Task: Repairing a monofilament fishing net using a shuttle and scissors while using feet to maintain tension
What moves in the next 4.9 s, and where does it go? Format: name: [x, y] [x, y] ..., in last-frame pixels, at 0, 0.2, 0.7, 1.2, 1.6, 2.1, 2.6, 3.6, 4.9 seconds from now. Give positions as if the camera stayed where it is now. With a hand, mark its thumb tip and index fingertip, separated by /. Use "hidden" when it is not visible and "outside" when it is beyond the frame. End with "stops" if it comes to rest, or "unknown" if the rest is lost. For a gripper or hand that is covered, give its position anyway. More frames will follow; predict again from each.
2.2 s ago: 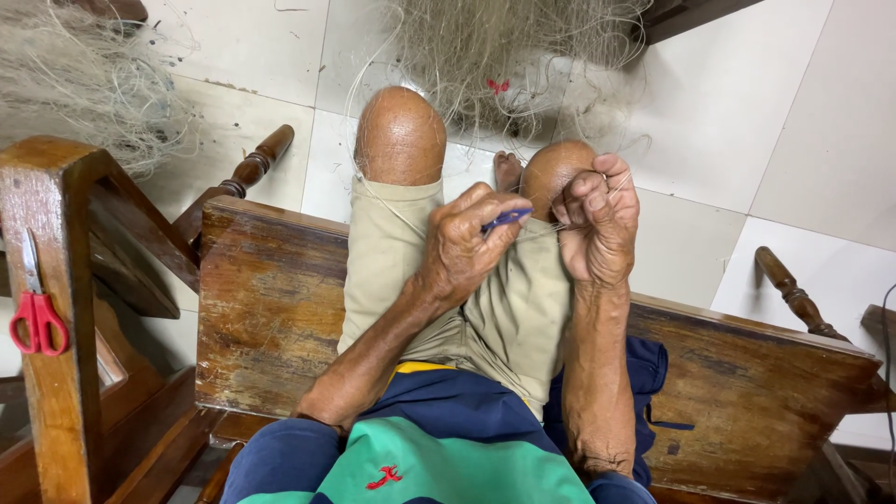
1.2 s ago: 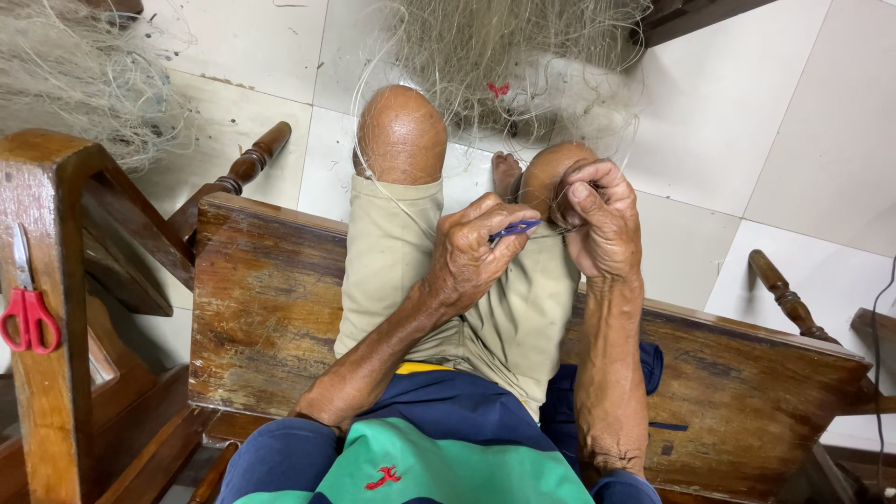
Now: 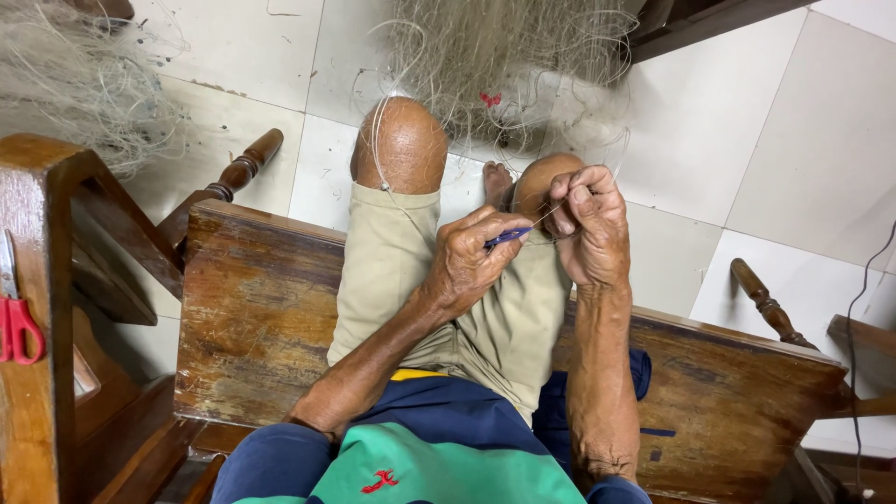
purple netting shuttle: [505, 237] [508, 237] [508, 240] [476, 227] [471, 212] [400, 203] [334, 228] [272, 296] [435, 266]
monofilament fishing net: [504, 59] [508, 60] [513, 55] [507, 46] [507, 46] [503, 44] [501, 39] [492, 38] [475, 1]
left hand: [527, 231]/[535, 218] [529, 233]/[537, 219] [528, 235]/[536, 222] [505, 220]/[498, 180] [484, 211]/[466, 159] [427, 195]/[425, 155] [337, 192]/[354, 170] [292, 272]/[318, 256] [444, 273]/[473, 252]
right hand: [576, 186]/[576, 185] [578, 186]/[578, 185] [576, 184]/[570, 177] [573, 178]/[569, 178] [582, 175]/[576, 177] [607, 218]/[601, 202] [599, 206]/[596, 199] [574, 187]/[589, 167] [543, 216]/[571, 187]

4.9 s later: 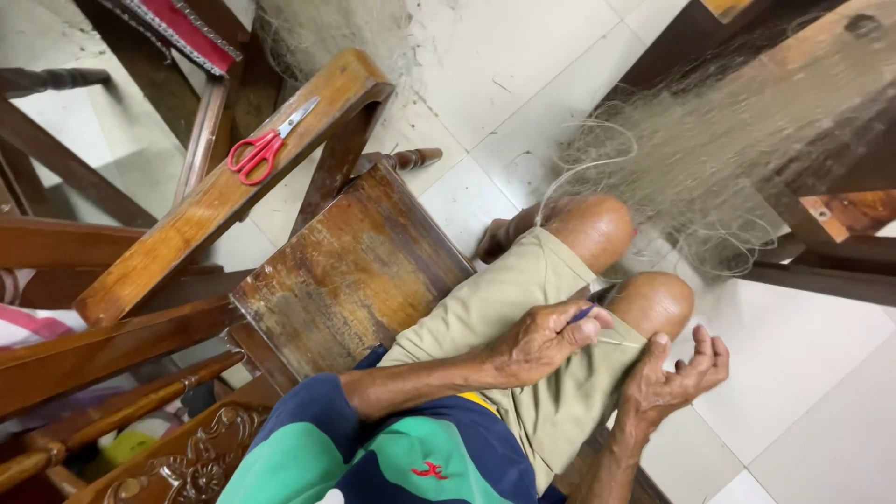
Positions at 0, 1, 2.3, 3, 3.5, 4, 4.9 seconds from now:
purple netting shuttle: [580, 315] [632, 381] [762, 477] hidden hidden outside [656, 352]
red-handled scissors: [274, 139] [274, 139] [277, 129] [255, 130] [592, 338] [620, 344] [612, 391]
left hand: [594, 323]/[611, 324] [646, 396]/[678, 367] [303, 155]/[263, 114] [272, 160]/[258, 142] [628, 336]/[619, 337] [655, 371]/[646, 359] [631, 404]/[635, 397]
right hand: [663, 337]/[696, 329] [659, 398]/[670, 369] [734, 461]/[735, 458] unknown

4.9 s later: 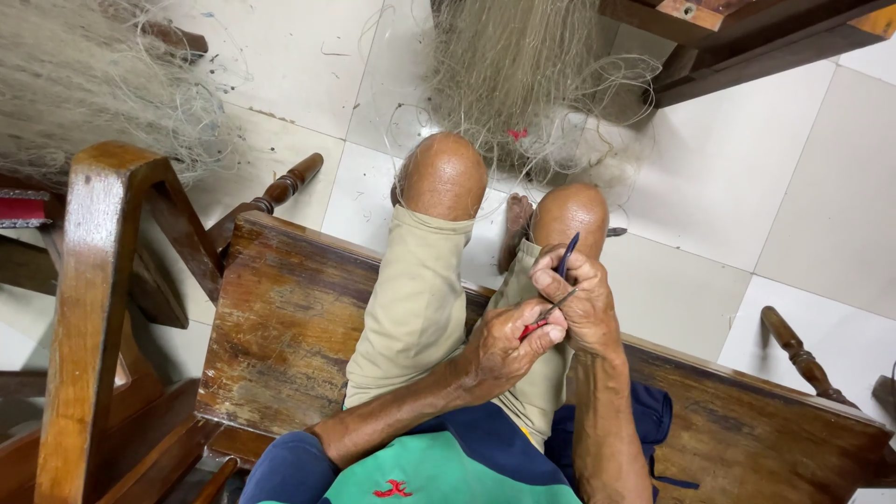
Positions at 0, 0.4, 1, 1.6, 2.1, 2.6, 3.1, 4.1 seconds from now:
purple netting shuttle: [566, 259] [594, 257] [601, 260] [608, 242] [601, 247] [616, 274] [620, 277] [700, 389]
red-handled scissors: [540, 321] [493, 287] [535, 306] [533, 297] [531, 309] [494, 332] [428, 281] [391, 284]
left hand: [556, 330]/[560, 318] [505, 294]/[512, 285] [523, 308]/[534, 298] [501, 308]/[521, 300] [514, 353]/[537, 322] [468, 385]/[499, 322] [395, 349]/[441, 275] [400, 326]/[416, 284]
right hand: [535, 269]/[538, 269] [562, 257]/[557, 260] [566, 267]/[561, 270] [575, 251]/[571, 253] [566, 263]/[561, 263] [582, 279]/[578, 277] [588, 274]/[583, 273] [666, 386]/[662, 382]

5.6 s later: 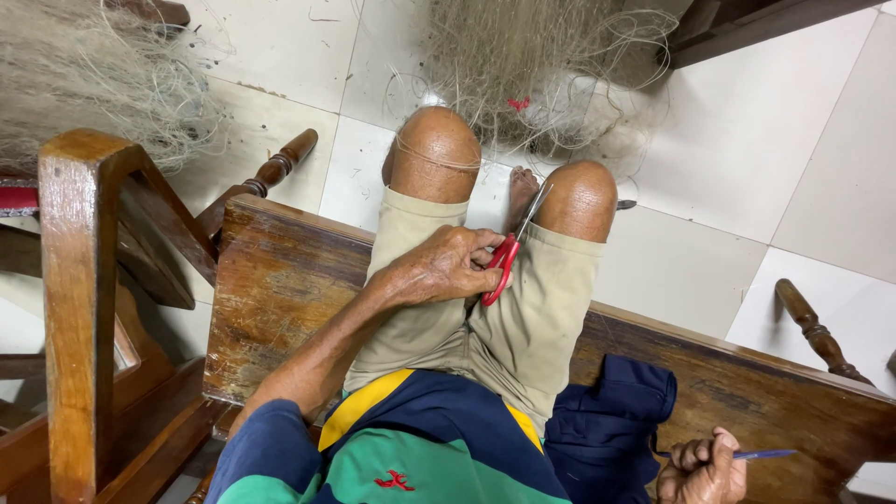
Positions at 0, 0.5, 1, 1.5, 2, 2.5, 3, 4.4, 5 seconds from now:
purple netting shuttle: [742, 455] [733, 451] [722, 448] [706, 444] [710, 441] [706, 398] [702, 351] [626, 101] [659, 252]
red-handled scissors: [511, 242] [513, 238] [518, 242] [518, 243] [516, 246] [252, 186] [83, 240] [64, 258] [64, 258]
monofilament fishing net: [521, 59] [521, 59] [521, 59] [521, 59] [521, 59] [521, 59] [521, 59] outside [529, 7]
left hand: [500, 280]/[512, 244] [499, 273]/[517, 245] [496, 277]/[516, 238] [495, 272]/[520, 239] [493, 275]/[512, 241] [275, 232]/[254, 196] [102, 279]/[77, 276] [443, 290]/[450, 261] [510, 154]/[548, 164]
right hand: [726, 432]/[718, 434] [715, 430]/[708, 430] [703, 429]/[697, 428] [688, 425]/[682, 424] [692, 422]/[688, 422] [667, 336]/[661, 336] [677, 341]/[673, 346] [590, 107]/[611, 86] [629, 231]/[634, 222]

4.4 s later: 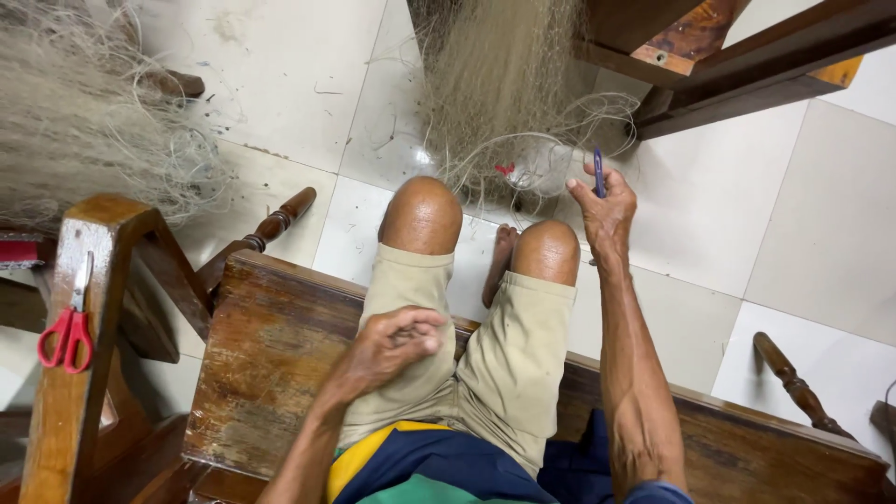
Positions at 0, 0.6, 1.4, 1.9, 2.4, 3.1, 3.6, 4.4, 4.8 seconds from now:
purple netting shuttle: [599, 175] [637, 312] [708, 407] [724, 403] [799, 395] [810, 366] [842, 346] [842, 366] [831, 346]
monofilament fishing net: [501, 87] [505, 139] [442, 322] [370, 356] [371, 365] [327, 321] [281, 321] [202, 423] [221, 357]
left hand: [436, 348]/[443, 319] [498, 221]/[532, 230] [313, 275]/[331, 257] [273, 283]/[286, 261] [260, 262]/[271, 242] [312, 251]/[334, 241] [315, 292]/[335, 282] [315, 328]/[336, 324] [317, 326]/[332, 316]
right hand: [568, 180]/[585, 162] [608, 291]/[612, 284] [690, 372]/[700, 370] [711, 374]/[715, 369] [791, 371]/[782, 363] [797, 339]/[797, 336] [817, 318]/[822, 324] [818, 338]/[822, 344] [796, 320]/[805, 330]

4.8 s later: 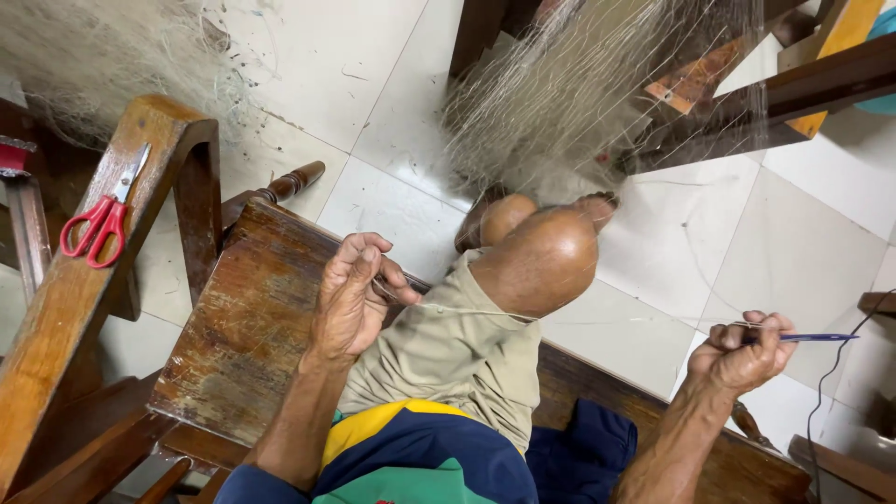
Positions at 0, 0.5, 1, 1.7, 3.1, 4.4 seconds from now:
purple netting shuttle: [798, 337] [784, 325] [746, 315] [685, 306] [756, 353] [640, 270]
monofilament fishing net: [567, 91] [546, 103] [566, 107] [573, 112] [576, 102] [538, 94]
left hand: [375, 252]/[386, 248] [381, 240]/[391, 227] [390, 224]/[396, 214] [339, 176]/[347, 167] [350, 168]/[351, 176] [337, 199]/[347, 199]
right hand: [771, 314]/[778, 324] [753, 300]/[754, 312] [720, 300]/[734, 304] [674, 302]/[671, 302] [744, 331]/[737, 339] [627, 265]/[625, 267]

